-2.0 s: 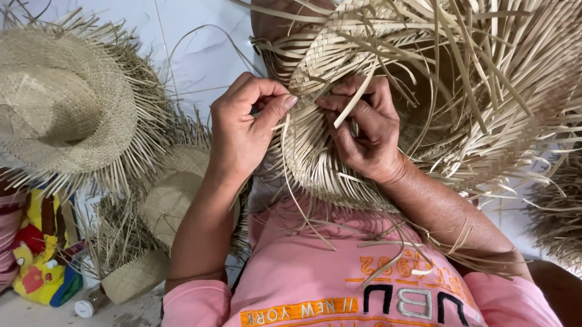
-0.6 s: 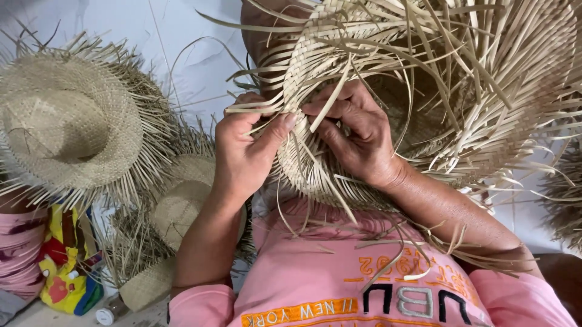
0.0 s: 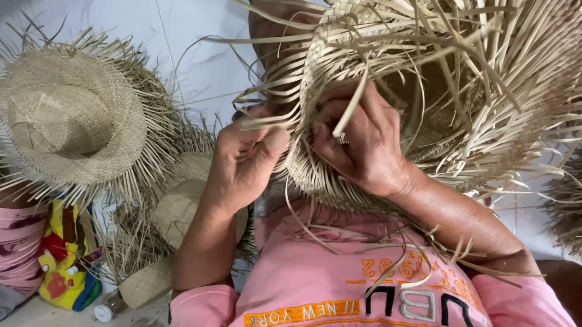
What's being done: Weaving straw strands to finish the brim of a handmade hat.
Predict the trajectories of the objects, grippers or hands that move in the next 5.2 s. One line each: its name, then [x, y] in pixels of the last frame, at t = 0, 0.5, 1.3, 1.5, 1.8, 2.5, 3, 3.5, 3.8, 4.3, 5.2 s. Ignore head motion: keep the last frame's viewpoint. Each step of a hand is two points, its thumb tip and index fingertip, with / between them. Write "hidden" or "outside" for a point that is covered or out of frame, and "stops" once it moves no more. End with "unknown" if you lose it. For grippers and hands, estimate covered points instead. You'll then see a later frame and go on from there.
unfinished straw hat with long loose strands: [438, 93] [433, 91] [431, 90] [427, 90] [429, 91] [426, 89] [429, 89] [430, 88] [429, 89] [422, 90] [431, 88]
left hand: [283, 137]/[298, 120] [284, 142]/[284, 130] [282, 140]/[284, 121] [281, 142]/[283, 123] [284, 142]/[268, 130] [209, 169]/[203, 171] [318, 154]/[316, 145] [310, 147]/[312, 141] [279, 155]/[277, 143] [285, 142]/[262, 110] [287, 137]/[278, 126]
right hand: [318, 130]/[324, 118] [404, 69]/[413, 50] [309, 161]/[299, 152] [315, 149]/[316, 144] [306, 146]/[306, 121] [338, 159]/[333, 155] [339, 148]/[342, 141] [338, 136]/[345, 128] [315, 154]/[307, 152] [312, 170]/[295, 160] [308, 131]/[310, 124]

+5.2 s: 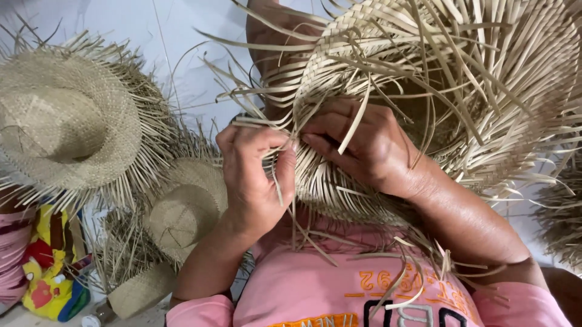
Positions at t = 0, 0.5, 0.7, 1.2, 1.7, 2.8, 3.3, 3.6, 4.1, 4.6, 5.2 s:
left hand: [290, 146]/[282, 136] [290, 147]/[276, 139] [285, 146]/[258, 131] [300, 174]/[306, 161] [289, 121]/[263, 77] [298, 135]/[279, 100] [292, 147]/[291, 111] [295, 173]/[287, 137] [303, 171]/[314, 153] [288, 150]/[288, 137] [283, 143]/[280, 137]
right hand: [311, 140]/[313, 133] [308, 137]/[308, 130] [312, 142]/[309, 127] [315, 141]/[310, 126] [325, 143]/[316, 124] [312, 138]/[314, 129] [308, 141]/[309, 125] [308, 138]/[309, 121] [307, 139]/[308, 121] [301, 133]/[304, 121] [310, 155]/[303, 128]

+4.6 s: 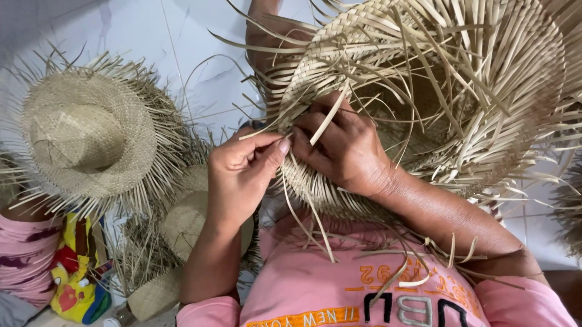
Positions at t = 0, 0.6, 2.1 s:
left hand: [287, 150]/[287, 138] [283, 144]/[280, 138] [281, 135]/[276, 124]
right hand: [299, 134]/[301, 122] [309, 155]/[301, 129] [311, 155]/[303, 130]

